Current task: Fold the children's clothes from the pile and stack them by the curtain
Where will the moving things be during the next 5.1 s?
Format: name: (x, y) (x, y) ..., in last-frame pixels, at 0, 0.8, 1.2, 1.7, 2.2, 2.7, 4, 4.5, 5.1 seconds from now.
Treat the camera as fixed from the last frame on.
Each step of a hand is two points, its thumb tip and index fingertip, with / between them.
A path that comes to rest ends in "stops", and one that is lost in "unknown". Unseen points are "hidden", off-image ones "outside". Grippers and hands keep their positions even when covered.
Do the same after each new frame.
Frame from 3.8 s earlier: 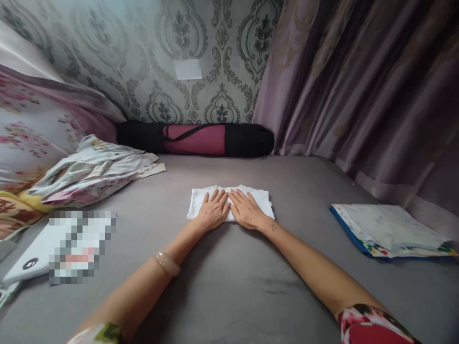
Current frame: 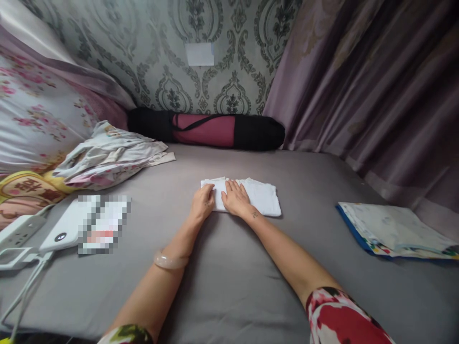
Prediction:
left hand: (212, 191)/(217, 188) (194, 189)/(197, 179) (193, 185)/(196, 178) (228, 188)/(230, 178) (235, 190)/(233, 179) (236, 195)/(235, 186) (225, 190)/(218, 183) (219, 189)/(212, 181) (237, 196)/(235, 186)
right hand: (223, 192)/(227, 182) (205, 189)/(208, 179) (198, 199)/(201, 183) (242, 188)/(244, 178) (241, 191)/(242, 178) (239, 193)/(239, 183) (252, 190)/(257, 182) (259, 190)/(264, 183) (243, 194)/(242, 184)

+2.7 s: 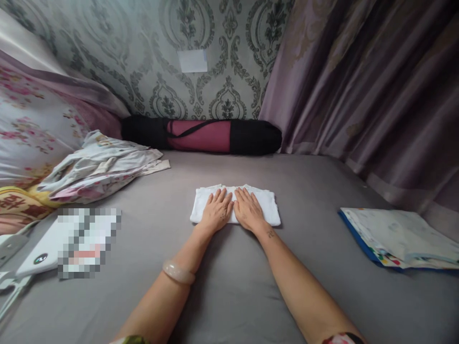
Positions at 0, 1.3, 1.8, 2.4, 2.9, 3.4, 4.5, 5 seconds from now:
folded white child's garment: (235, 205) (235, 205) (235, 205) (235, 205) (235, 205) (237, 206) (240, 195) (236, 202)
left hand: (232, 204)/(232, 194) (221, 199)/(214, 191) (215, 198)/(207, 190) (233, 205)/(231, 194) (228, 201)/(224, 191) (210, 193)/(213, 188) (209, 181)/(211, 177) (193, 211)/(208, 213)
right hand: (236, 202)/(235, 191) (249, 198)/(254, 189) (256, 198)/(262, 190) (239, 203)/(238, 191) (249, 197)/(253, 190) (266, 194)/(263, 188) (280, 187)/(276, 185) (280, 214)/(266, 213)

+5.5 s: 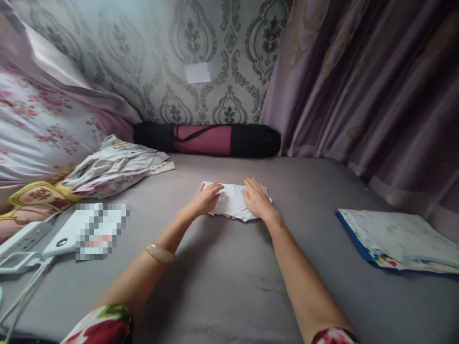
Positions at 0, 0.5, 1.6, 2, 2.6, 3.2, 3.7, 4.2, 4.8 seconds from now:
left hand: (217, 195)/(224, 189) (232, 195)/(233, 187) (224, 190)/(222, 183) (218, 190)/(213, 182) (208, 187)/(207, 180) (198, 184)/(201, 178) (192, 183)/(194, 178) stops
right hand: (246, 191)/(245, 181) (235, 198)/(234, 187) (243, 193)/(246, 185) (250, 193)/(256, 184) (251, 192)/(258, 184) (237, 190)/(242, 182) (229, 191)/(233, 186) (218, 191)/(223, 185) (206, 193)/(212, 184)

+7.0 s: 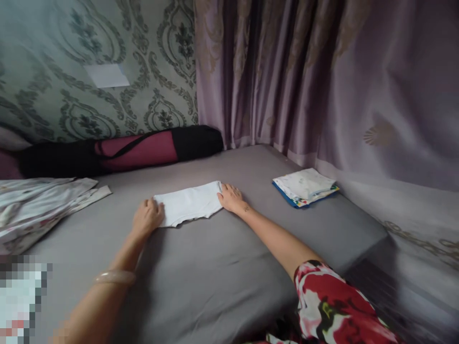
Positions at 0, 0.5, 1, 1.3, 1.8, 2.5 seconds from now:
folded white child's garment: (189, 204) (186, 204) (209, 198) (264, 186) (305, 178) (301, 185)
right hand: (219, 194)/(221, 186) (217, 196)/(217, 193) (238, 190)/(235, 190) (291, 180)/(287, 179) (331, 170)/(325, 168) (332, 174)/(328, 169)

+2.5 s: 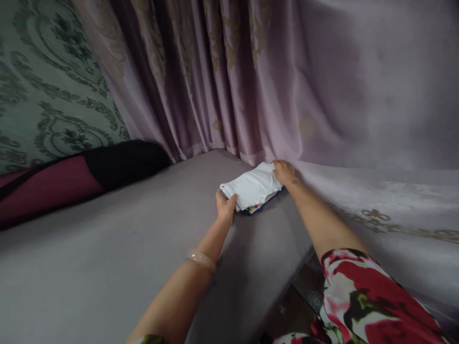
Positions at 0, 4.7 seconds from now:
right hand: (276, 170)/(273, 164) (180, 254)/(177, 243)

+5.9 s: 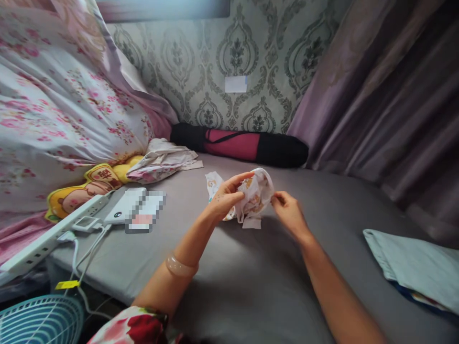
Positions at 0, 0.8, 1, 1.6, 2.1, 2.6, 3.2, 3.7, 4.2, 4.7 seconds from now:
lion-print baby shirt: (249, 195) (276, 228) (272, 227) (264, 209) (279, 209) (277, 210) (260, 172) (265, 194) (269, 176) (267, 158)
left hand: (246, 199)/(256, 175) (271, 218)/(275, 216) (272, 217)/(277, 215) (235, 224)/(237, 218) (252, 208)/(253, 201) (237, 178)/(238, 181) (238, 123)/(236, 126) (235, 128)/(233, 130) (239, 124)/(240, 127) (239, 119)/(241, 121)
right hand: (272, 195)/(270, 196) (308, 224)/(303, 223) (280, 222)/(274, 209) (276, 195)/(277, 192) (288, 198)/(291, 196) (307, 204)/(303, 194) (309, 144)/(306, 143) (305, 142)/(306, 143) (306, 144)/(305, 142) (309, 139)/(309, 139)

